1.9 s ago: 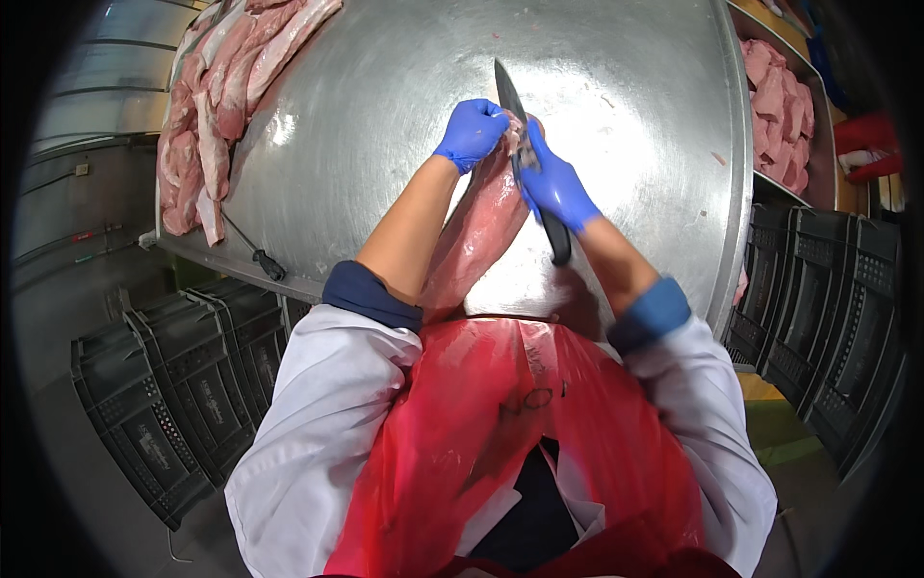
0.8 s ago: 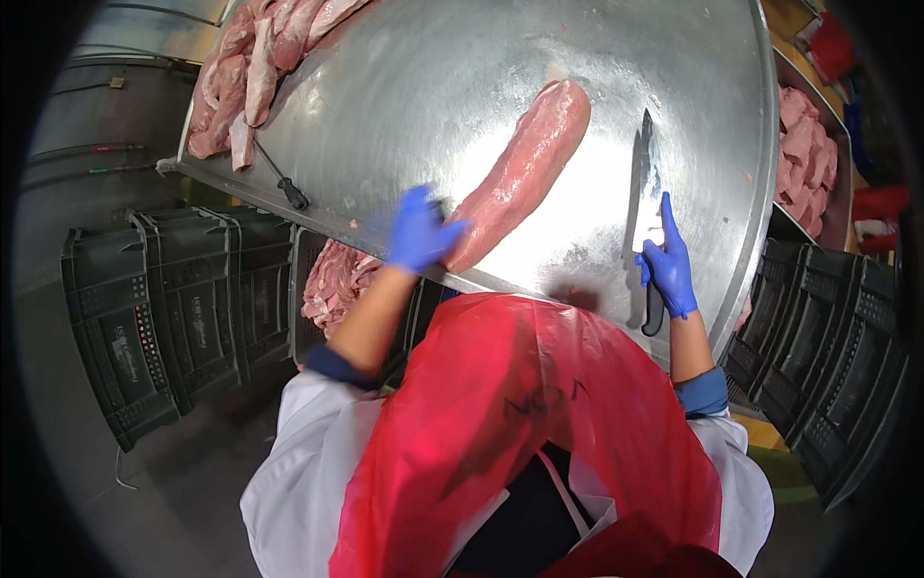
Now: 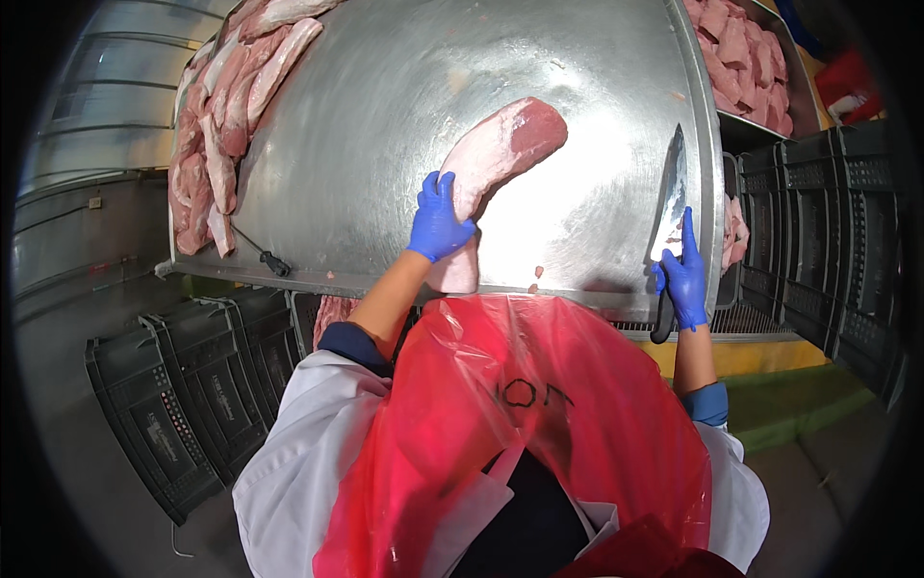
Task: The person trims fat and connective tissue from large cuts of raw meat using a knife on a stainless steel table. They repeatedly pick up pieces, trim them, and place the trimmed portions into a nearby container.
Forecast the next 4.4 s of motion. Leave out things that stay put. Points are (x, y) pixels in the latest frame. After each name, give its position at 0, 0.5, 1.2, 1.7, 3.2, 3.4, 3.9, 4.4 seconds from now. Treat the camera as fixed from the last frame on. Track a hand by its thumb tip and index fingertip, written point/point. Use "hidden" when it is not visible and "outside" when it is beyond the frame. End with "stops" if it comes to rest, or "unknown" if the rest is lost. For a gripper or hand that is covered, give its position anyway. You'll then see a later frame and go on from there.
black-handled knife: (670, 231) (621, 194) (492, 171) (469, 151) (441, 222) (419, 204) (399, 217) (390, 259)
pork loin: (476, 173) (453, 173) (445, 161) (442, 164) (442, 165) (438, 163) (435, 168) (410, 170)
long white fat strip: hidden hidden hidden hidden (410, 163) (398, 163) (374, 182) (348, 193)
left hand: (464, 221)/(444, 171) (493, 165)/(487, 158) (469, 132)/(461, 141) (451, 124)/(450, 131) (456, 122)/(452, 128) (439, 124)/(435, 129) (386, 126)/(384, 132) (346, 148)/(345, 153)
right hand: (664, 256)/(686, 210) (619, 216)/(636, 167) (503, 193)/(495, 146) (474, 176)/(472, 133) (441, 239)/(441, 196) (423, 225)/(425, 190) (405, 244)/(403, 199) (393, 278)/(393, 229)

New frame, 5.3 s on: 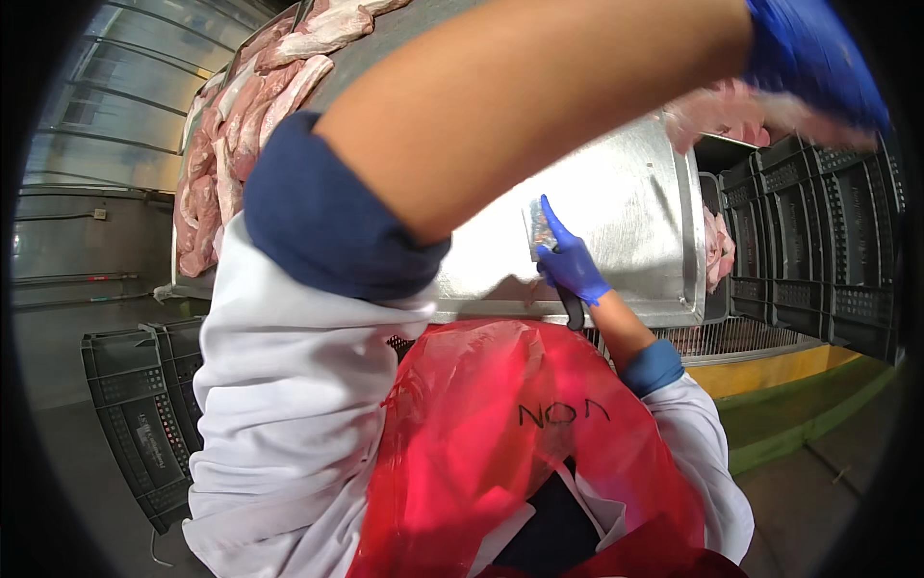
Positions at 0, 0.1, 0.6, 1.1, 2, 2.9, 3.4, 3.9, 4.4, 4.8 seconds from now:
black-handled knife: (544, 238) (570, 236) (487, 153) (506, 266) (470, 179) (448, 203) (433, 224) (415, 224) (408, 264) (408, 283)
pork loin: (454, 175) (460, 172) (435, 188) (434, 187) (441, 184) (420, 183) (405, 180) (401, 187) stops
long white fat strip: (765, 116) (756, 194) hidden hidden hidden hidden hidden hidden hidden hidden
narrow fat strip: hidden hidden hidden hidden hidden (416, 170) (414, 167) (408, 160) (378, 170) (513, 177)
left hand: (800, 134)/(802, 119) (722, 72)/(727, 59) (417, 200)/(411, 191) (416, 183)/(413, 178) (444, 146)/(442, 154) (426, 124)/(426, 130) (409, 119)/(409, 124) (375, 116)/(377, 119) (305, 117)/(308, 120) (292, 119)/(300, 118)
right hand: (545, 249)/(550, 200) (562, 251)/(571, 202) (490, 173)/(490, 133) (516, 266)/(514, 223) (474, 197)/(472, 157) (449, 207)/(445, 171) (439, 232)/(430, 192) (415, 229)/(406, 193) (407, 266)/(395, 230) (409, 287)/(392, 259)

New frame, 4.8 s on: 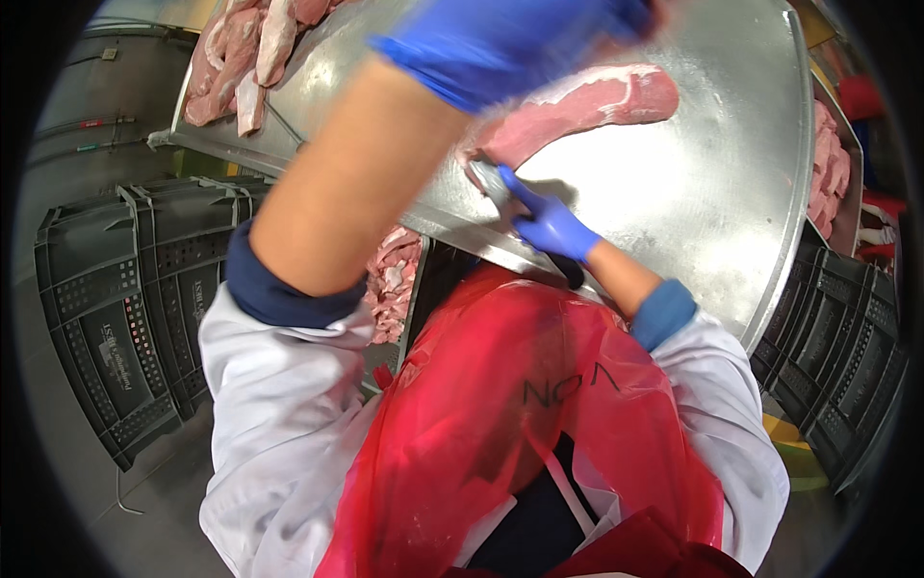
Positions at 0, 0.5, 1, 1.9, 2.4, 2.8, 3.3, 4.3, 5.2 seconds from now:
black-handled knife: (514, 214) (649, 128) (649, 240) (630, 123) (602, 161) (583, 169) (573, 150) (537, 201) (620, 279)
pork loin: (570, 108) (575, 101) (561, 132) (575, 130) (561, 130) (557, 126) stops
narrow fat strip: (685, 169) (772, 272) stops
flat pink strip of silverskin: hidden hidden hidden hidden (580, 92) (569, 87) (570, 82) (364, 228) hidden
left hand: outside/(704, 2) (626, 134)/(631, 95) (541, 142)/(530, 119) (617, 94)/(614, 99) (620, 63)/(621, 67) (616, 40)/(616, 47) (613, 31)/(614, 33) (257, 253)/(260, 250) (478, 89)/(469, 68)
right hand: (515, 219)/(503, 177) (637, 129)/(652, 101) (655, 253)/(676, 205) (625, 145)/(643, 110) (603, 159)/(620, 120) (588, 173)/(596, 131) (575, 160)/(579, 118) (547, 215)/(539, 166) (622, 305)/(640, 263)

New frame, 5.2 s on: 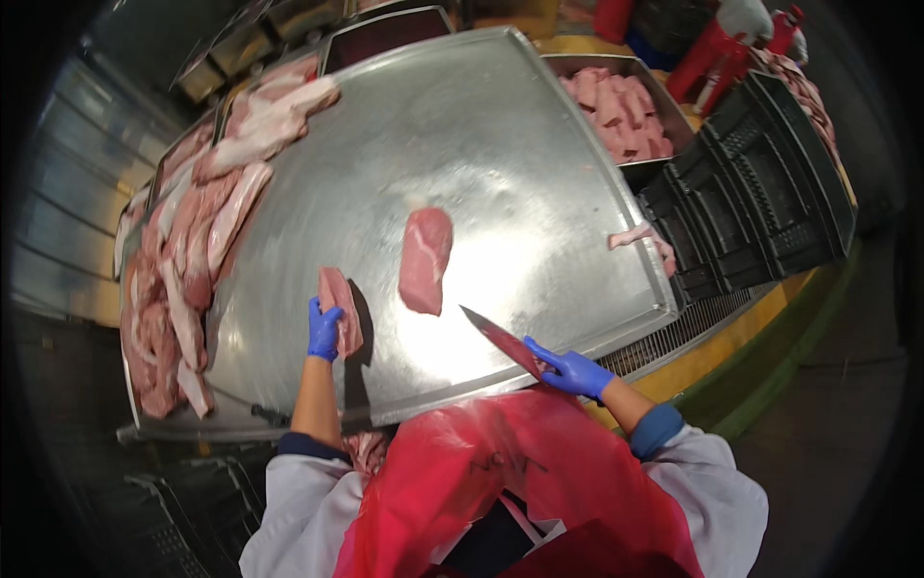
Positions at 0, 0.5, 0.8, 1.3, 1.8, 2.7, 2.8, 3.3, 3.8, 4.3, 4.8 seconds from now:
black-handled knife: (525, 357) (649, 310) (679, 323) (697, 335) (706, 336) (530, 265) (537, 268) (559, 274) (569, 279) (640, 295) (647, 278)
pork loin: (424, 260) (423, 250) (453, 244) (668, 87) hidden hidden hidden hidden hidden hidden hidden
cut half of pork loin: (341, 311) (619, 62) hidden hidden hidden hidden hidden hidden hidden hidden hidden
narrow fat strip: (635, 236) (635, 236) (635, 236) (640, 234) (682, 216) hidden hidden hidden hidden hidden hidden
fat-covered pork loin: (183, 318) (183, 318) (183, 318) (183, 318) (183, 318) (179, 310) (180, 303) (188, 310) (264, 307) (444, 198) (468, 226)
left hand: (344, 302)/(331, 289) (439, 254)/(397, 225) (440, 226)/(428, 216) (615, 246)/(610, 235) (674, 204)/(670, 201) (221, 322)/(198, 326) (211, 322)/(184, 324) (206, 328)/(202, 326) (264, 328)/(279, 301) (413, 261)/(424, 216) (480, 215)/(440, 185)
right hand: (543, 371)/(529, 335) (646, 332)/(660, 294) (674, 345)/(688, 315) (691, 359)/(709, 333) (696, 357)/(716, 334) (536, 289)/(540, 251) (540, 292)/(546, 256) (554, 286)/(567, 260) (565, 300)/(575, 270) (632, 312)/(645, 286) (643, 296)/(656, 271)

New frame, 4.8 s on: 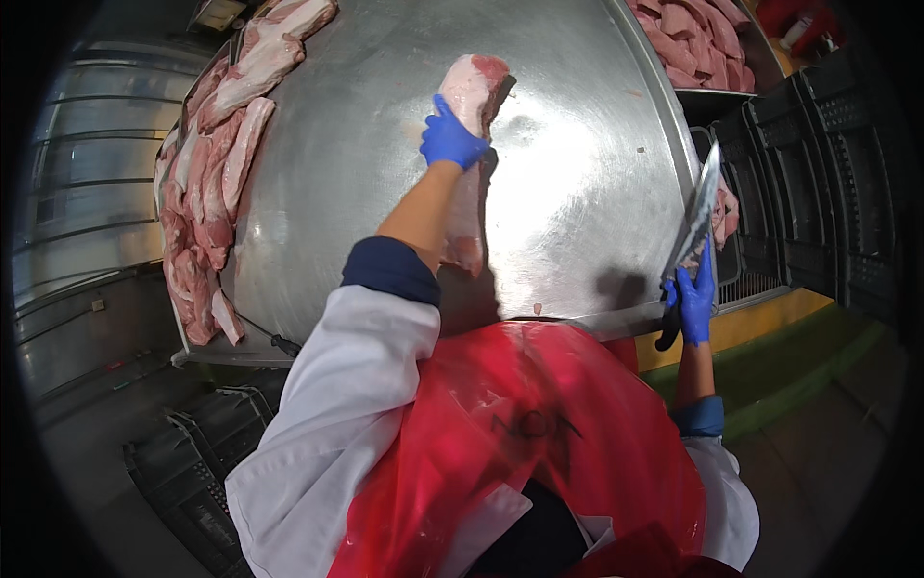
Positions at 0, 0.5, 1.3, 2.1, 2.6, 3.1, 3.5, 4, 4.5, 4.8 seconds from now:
black-handled knife: (690, 246) (606, 182) (493, 125) (515, 288) (669, 296) (585, 198) (477, 232) (507, 268) (445, 299) (491, 340)
fat-covered pork loin: (465, 162) (447, 133) (455, 114) (445, 147) (443, 173) (436, 198) (408, 234) (408, 234) (408, 234) (402, 279)
long ragged meat strip: hidden hidden hidden hidden (463, 182) (454, 188) (401, 186) (392, 218) (331, 303) (317, 422)
left hand: (489, 142)/(441, 106) (432, 112)/(403, 83) (458, 105)/(439, 73) (468, 107)/(432, 72) (417, 158)/(430, 146) (427, 196)/(429, 190) (405, 189)/(412, 186) (384, 207)/(386, 204) (319, 306)/(316, 302) (280, 435)/(273, 434)
right hand: (679, 270)/(703, 239) (601, 196)/(614, 158) (485, 106)/(487, 70) (525, 301)/(519, 249) (665, 327)/(685, 274) (587, 218)/(588, 163) (478, 229)/(445, 195) (501, 266)/(461, 239) (436, 302)/(398, 278) (515, 331)/(461, 324)

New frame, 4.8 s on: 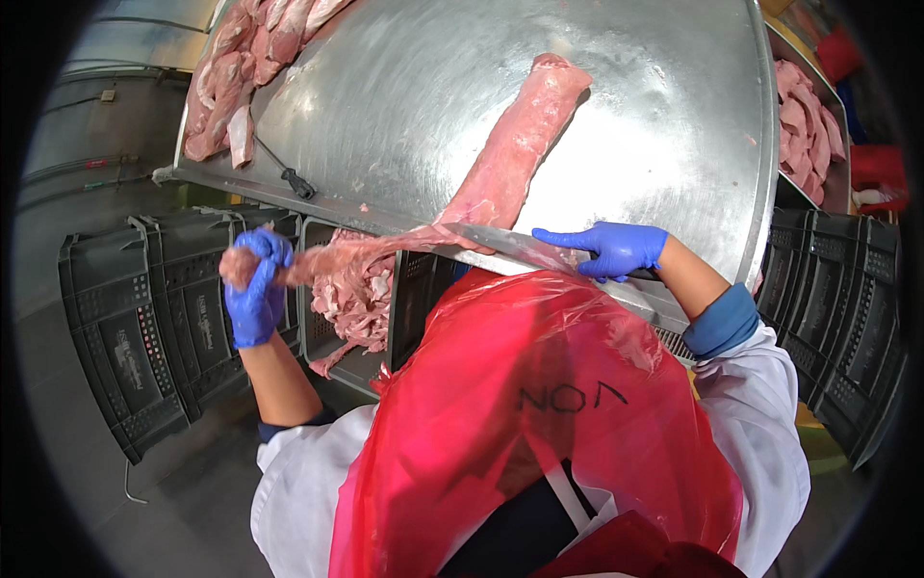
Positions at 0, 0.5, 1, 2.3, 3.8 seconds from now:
black-handled knife: (556, 260) (477, 263) (434, 105) (587, 125) (583, 152)
fat-covered pork loin: (517, 152) (458, 166) (457, 169) (570, 106) (570, 106)
long ragged meat strip: (329, 260) (258, 288) (326, 248) hidden hidden
left hand: (278, 256)/(268, 252) (204, 294)/(195, 281) (357, 269)/(332, 251) (441, 181)/(423, 160) (573, 140)/(575, 152)
right hand: (584, 263)/(533, 230) (488, 260)/(430, 244) (456, 107)/(416, 90) (607, 136)/(570, 97) (627, 197)/(596, 153)

